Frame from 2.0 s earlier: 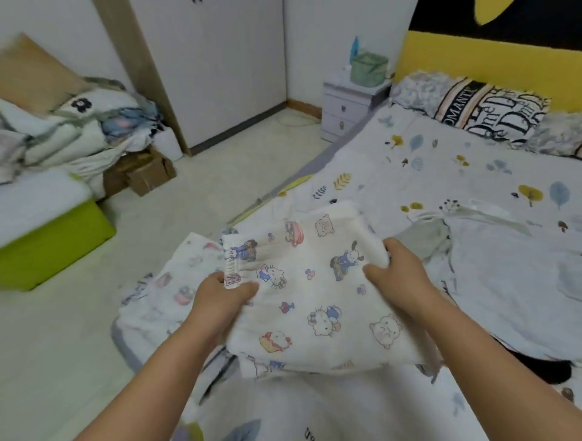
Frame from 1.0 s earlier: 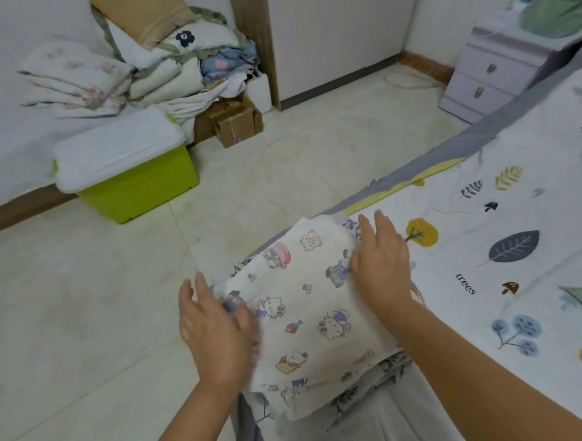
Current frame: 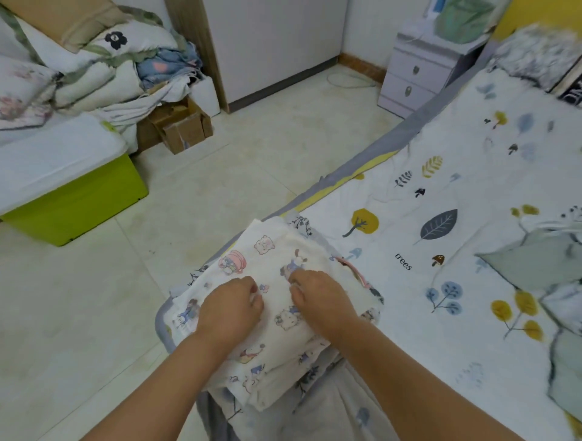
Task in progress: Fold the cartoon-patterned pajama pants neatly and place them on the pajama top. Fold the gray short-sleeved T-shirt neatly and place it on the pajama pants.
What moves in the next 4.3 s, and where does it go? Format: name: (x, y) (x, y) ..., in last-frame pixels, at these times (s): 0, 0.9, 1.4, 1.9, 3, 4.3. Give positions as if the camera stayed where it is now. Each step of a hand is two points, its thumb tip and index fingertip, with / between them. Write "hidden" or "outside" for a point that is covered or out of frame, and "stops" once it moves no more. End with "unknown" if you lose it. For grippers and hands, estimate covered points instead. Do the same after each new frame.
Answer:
gray short-sleeved T-shirt: (568, 305) (568, 305) (568, 305) (568, 305) outside outside
left hand: (258, 284)/(256, 282) outside outside outside unknown
right hand: (292, 280)/(288, 275) outside outside outside unknown

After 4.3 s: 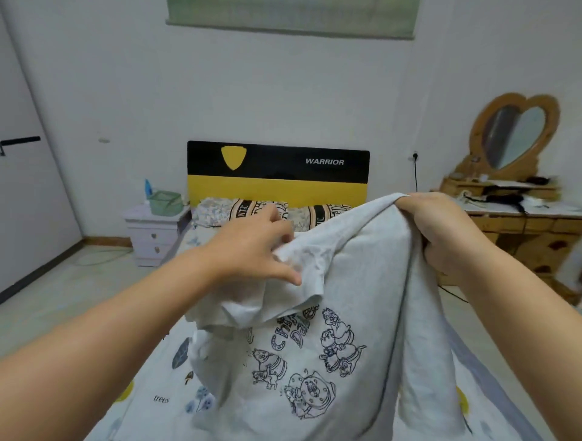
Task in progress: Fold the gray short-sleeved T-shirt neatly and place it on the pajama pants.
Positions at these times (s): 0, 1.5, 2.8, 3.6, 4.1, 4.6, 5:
gray short-sleeved T-shirt: (332, 327) (321, 322) (384, 331) (380, 364) (333, 405) outside outside
left hand: (302, 274)/(287, 248) (321, 270)/(305, 260) (252, 291)/(260, 294) (294, 266)/(319, 266) (265, 235)/(241, 253) (261, 234)/(265, 240) (330, 342)/(319, 349)
right hand: (392, 205)/(378, 209) (321, 191)/(306, 196) (407, 174)/(398, 185) (480, 212)/(475, 230) (481, 290)/(483, 306) outside (505, 433)/outside

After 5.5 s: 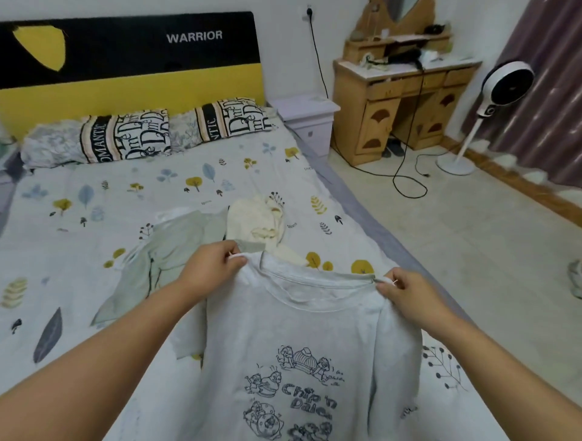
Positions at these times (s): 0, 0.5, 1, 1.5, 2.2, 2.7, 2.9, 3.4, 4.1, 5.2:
gray short-sleeved T-shirt: (296, 377) (317, 327) (312, 335) (324, 338) (341, 341) (340, 349) (343, 340) (328, 339) (322, 348) (306, 339)
left hand: (244, 257)/(236, 265) (284, 241)/(274, 244) (284, 258)/(274, 258) (343, 281)/(351, 276) (376, 276)/(370, 278) (390, 293)/(388, 292) (392, 284)/(389, 288) (359, 279)/(353, 275) (346, 311)/(344, 296) (249, 297)/(251, 296)
right hand: (377, 285)/(388, 295) (363, 252)/(376, 260) (348, 271)/(357, 273) (369, 305)/(382, 302) (406, 315)/(414, 311) (418, 324)/(426, 324) (426, 315)/(429, 313) (348, 323)/(345, 312) (366, 296)/(373, 283) (263, 276)/(251, 265)

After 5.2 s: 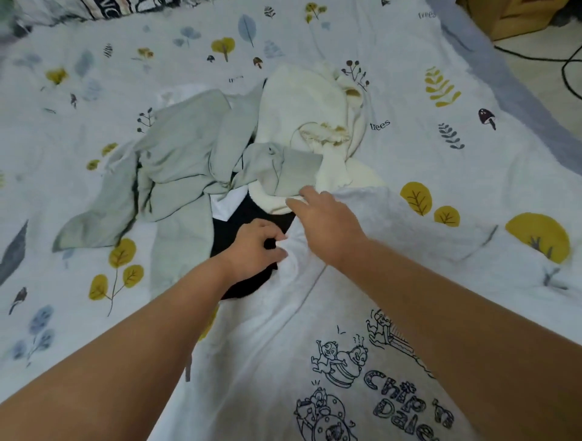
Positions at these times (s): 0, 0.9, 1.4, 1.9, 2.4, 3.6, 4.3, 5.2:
gray short-sleeved T-shirt: (382, 364) (363, 339) (353, 329) (350, 329) (363, 347) (368, 354) (376, 390) outside
left hand: (280, 253)/(284, 253) (239, 224)/(228, 221) (225, 224)/(231, 189) (215, 203)/(221, 210) (283, 285)/(272, 281) (242, 270)/(235, 250) (268, 299)/(269, 268) outside
right hand: (311, 219)/(288, 195) (321, 185)/(305, 187) (256, 204)/(259, 201) (268, 182)/(267, 188) (314, 222)/(300, 223) (317, 198)/(333, 172) (293, 267)/(293, 235) outside

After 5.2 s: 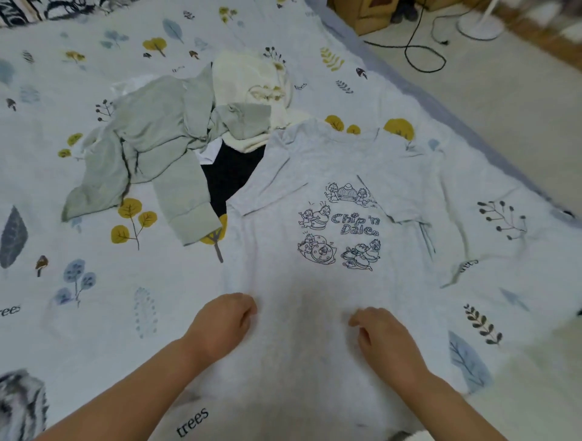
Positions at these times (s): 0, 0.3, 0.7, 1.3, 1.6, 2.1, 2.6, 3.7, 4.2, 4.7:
gray short-sleeved T-shirt: (327, 259) (327, 259) (331, 269) (339, 266) (339, 250) (347, 221) (344, 199) (345, 194) (345, 187) (342, 186)
left hand: (246, 306)/(255, 304) (230, 340)/(231, 333) (201, 428)/(211, 354) (191, 328)/(208, 331) (188, 246)/(199, 242) (214, 176)/(214, 178) (216, 134)/(219, 143) (315, 159)/(305, 144) (335, 182)/(333, 171) (398, 236)/(401, 208)
right hand: (364, 326)/(349, 320) (420, 429)/(402, 377) outside/(417, 387) (495, 410)/(472, 375) (511, 321)/(499, 307) (501, 229)/(487, 232) (482, 163)/(478, 170) (389, 166)/(397, 147) (429, 180)/(426, 168) (459, 233)/(458, 239)

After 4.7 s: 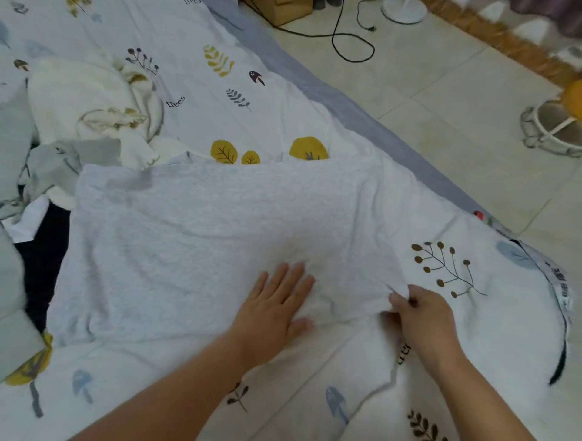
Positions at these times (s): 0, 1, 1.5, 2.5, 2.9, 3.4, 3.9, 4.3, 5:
gray short-sleeved T-shirt: (232, 250) (251, 253) (245, 252) (231, 253) (234, 247) (221, 235) (210, 239) (172, 259) (164, 259)
left hand: (312, 317)/(312, 273) (132, 301)/(131, 289) (12, 339)/(19, 341) (303, 243)/(305, 212) (363, 219)/(352, 207) (342, 218)/(347, 188) (206, 178)/(223, 147) (93, 216)/(105, 199) (45, 162)/(20, 153)
right hand: (392, 296)/(390, 310) (320, 288)/(329, 255) (352, 284)/(363, 257) (375, 290)/(400, 290) (366, 296)/(372, 299) (334, 274)/(336, 268) (173, 272)/(169, 219) (64, 314)/(66, 282) (184, 209)/(193, 176)

